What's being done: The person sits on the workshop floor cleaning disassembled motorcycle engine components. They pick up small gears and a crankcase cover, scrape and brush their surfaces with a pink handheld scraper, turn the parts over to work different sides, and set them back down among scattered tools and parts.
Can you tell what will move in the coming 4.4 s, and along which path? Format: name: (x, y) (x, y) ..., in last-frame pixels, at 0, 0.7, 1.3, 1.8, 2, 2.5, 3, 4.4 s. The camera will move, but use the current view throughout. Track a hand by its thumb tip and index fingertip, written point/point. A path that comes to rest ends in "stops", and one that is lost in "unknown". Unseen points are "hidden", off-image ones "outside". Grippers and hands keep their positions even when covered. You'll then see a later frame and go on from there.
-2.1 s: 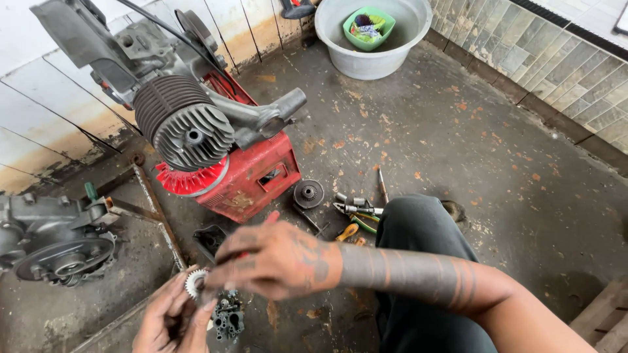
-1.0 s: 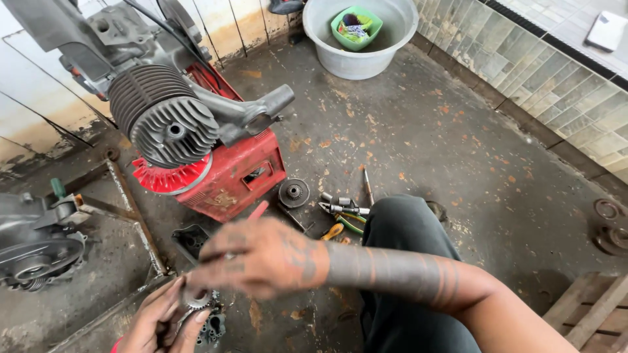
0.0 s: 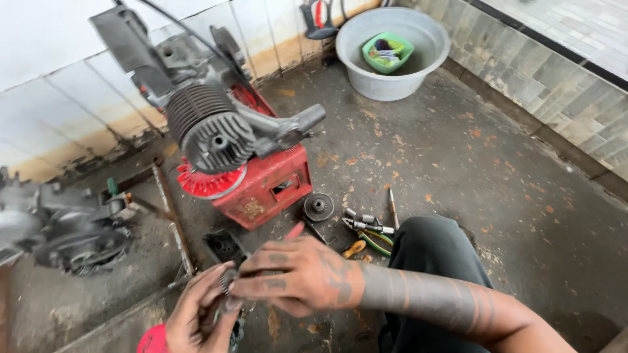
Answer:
pink-handled scraper: (269, 260) (282, 226) (281, 235) (288, 221) (278, 242) (283, 236) (289, 237) (295, 224)
small silver gear: (229, 282) (249, 282) (243, 283) (245, 281) (247, 283) (245, 282) (247, 288) (246, 291)
left hand: (240, 306)/(222, 272) (257, 301)/(239, 271) (252, 302)/(231, 269) (253, 297)/(238, 270) (253, 304)/(238, 275) (257, 298)/(236, 271) (258, 302)/(238, 277) (255, 309)/(239, 277)
right hand: (268, 291)/(236, 285) (283, 262)/(253, 252) (283, 272)/(256, 264) (285, 262)/(256, 253) (279, 279)/(250, 273) (288, 281)/(255, 273) (285, 274)/(259, 270) (286, 250)/(266, 244)

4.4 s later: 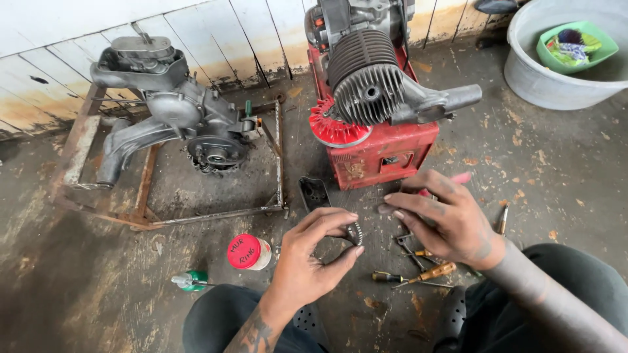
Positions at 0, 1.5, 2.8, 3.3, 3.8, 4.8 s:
pink-handled scraper: (425, 193) (429, 220) (404, 235) (442, 200) (404, 230) (425, 202)
small silver gear: (356, 233) (349, 233) (359, 238) (331, 231) (358, 240) (346, 232)
left hand: (356, 252)/(356, 218) (354, 254)/(346, 216) (362, 262)/(358, 223) (335, 250)/(325, 215) (361, 259)/(350, 224) (350, 250)/(348, 216)
right hand: (402, 214)/(389, 200) (401, 231)/(386, 215) (378, 251)/(374, 236) (410, 214)/(395, 198) (380, 248)/(367, 235) (398, 225)/(385, 211)

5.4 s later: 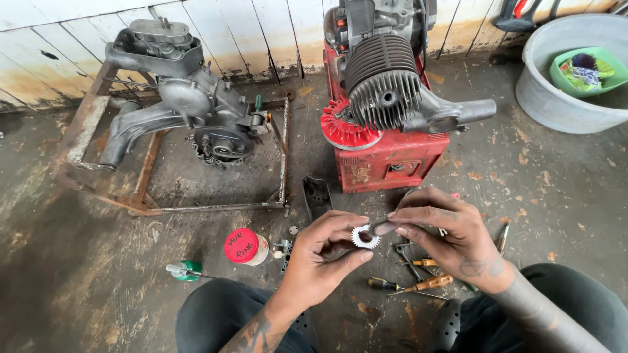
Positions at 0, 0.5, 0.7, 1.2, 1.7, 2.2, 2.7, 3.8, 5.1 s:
pink-handled scraper: (420, 212) (415, 214) (424, 205) (421, 214) (424, 218) (403, 237) (432, 222) (478, 219) (439, 212)
small silver gear: (365, 236) (364, 236) (366, 241) (367, 248) (216, 205) (274, 249) (290, 252) hidden hidden
left hand: (369, 258)/(367, 222) (362, 246)/(366, 217) (357, 246)/(360, 227) (363, 256)/(371, 236) (211, 213)/(208, 183) (272, 255)/(277, 247) (285, 253)/(290, 247) (405, 273)/(409, 265) (307, 211)/(320, 213)
right hand: (402, 234)/(394, 221) (402, 241)/(397, 229) (409, 230)/(402, 217) (409, 243)/(394, 233) (399, 238)/(384, 224) (383, 261)/(372, 254) (407, 240)/(398, 235) (448, 219)/(441, 222) (441, 216)/(430, 211)

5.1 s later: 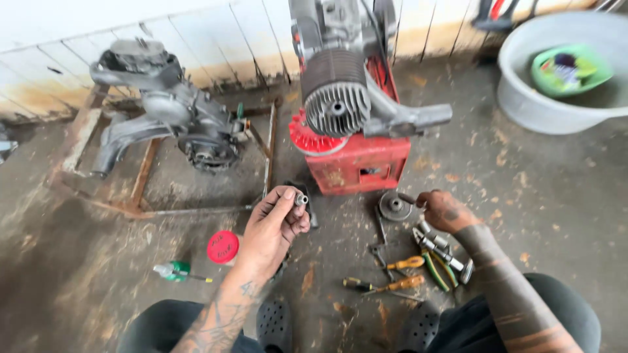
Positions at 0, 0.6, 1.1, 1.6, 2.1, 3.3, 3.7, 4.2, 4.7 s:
pink-handled scraper: (428, 205) (367, 207) (342, 203) (334, 196) (324, 221) (342, 209) (351, 204) (339, 210) (328, 225)
short hollow metal shaft: (300, 199) (311, 217) (305, 220) (306, 229) (297, 250) (300, 249) (302, 250) (297, 251) (303, 258)
left hand: (289, 192)/(301, 195) (295, 220)/(309, 210) (290, 220)/(296, 214) (292, 228)/(299, 223) (293, 248)/(302, 244) (294, 233)/(298, 249) (294, 235)/(298, 249) (300, 235)/(299, 254) (306, 240)/(304, 256)
right hand: (429, 209)/(419, 205) (362, 208)/(356, 202) (337, 197)/(339, 193) (320, 195)/(323, 192) (308, 219)/(326, 227) (322, 215)/(337, 224) (329, 210)/(340, 217) (318, 215)/(333, 224) (306, 237)/(318, 236)

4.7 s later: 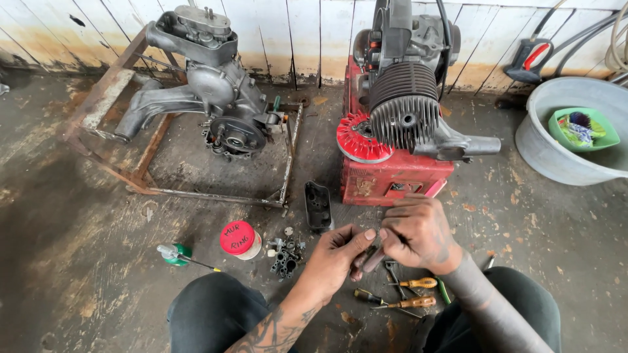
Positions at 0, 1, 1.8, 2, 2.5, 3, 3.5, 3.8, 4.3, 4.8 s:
pink-handled scraper: (404, 225) (411, 218) (432, 209) (429, 205) (420, 216) (431, 195) (426, 197) (414, 210) (411, 218) (430, 211)
short hollow metal shaft: (366, 252) (365, 244) (362, 237) (364, 237) (364, 238) (362, 235) (350, 237) (349, 242) (363, 235) (367, 233)
left hand: (372, 235)/(367, 250) (361, 228)/(364, 241) (352, 226)/(367, 244) (354, 226)/(367, 244) (353, 228)/(365, 249) (356, 227)/(362, 247) (350, 222)/(345, 236) (348, 223)/(353, 233) (353, 237)/(360, 227) (362, 241)/(360, 226)
right hand: (382, 232)/(390, 234) (394, 219)/(403, 226) (409, 209)/(415, 218) (404, 202)/(409, 208) (397, 215)/(403, 224) (409, 187)/(410, 197) (411, 188)/(408, 193) (398, 199)/(411, 228) (396, 211)/(401, 231) (410, 206)/(412, 215)

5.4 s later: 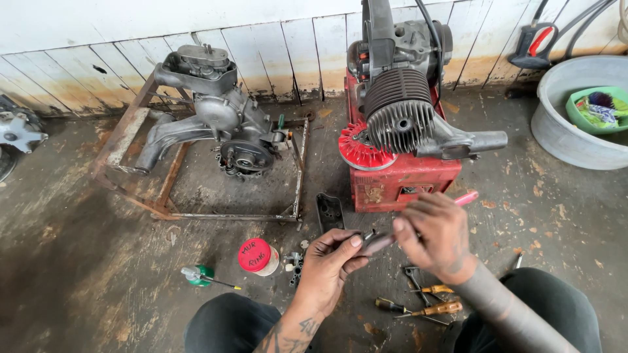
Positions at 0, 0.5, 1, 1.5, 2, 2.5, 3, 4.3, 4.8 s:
pink-handled scraper: (418, 224) (427, 210) (416, 218) (417, 223) (417, 221) (421, 215) (426, 211) (420, 225) (425, 213)
short hollow metal shaft: (366, 239) (367, 243) (367, 241) (372, 240) (368, 242) (369, 247) (370, 244) (374, 250) (375, 250)
left hand: (354, 242)/(357, 237) (354, 246)/(356, 245) (353, 245)/(358, 242) (356, 251)/(361, 241) (357, 253)/(361, 244) (357, 254)/(359, 245) (361, 255)/(361, 245) (372, 266)/(371, 245) (368, 264)/(370, 246)
right hand: (395, 219)/(401, 229) (402, 209)/(405, 210) (391, 218)/(399, 228) (389, 223)/(400, 227) (393, 218)/(403, 229) (397, 216)/(403, 222) (401, 210)/(409, 215) (397, 225)/(408, 238) (406, 208)/(413, 228)

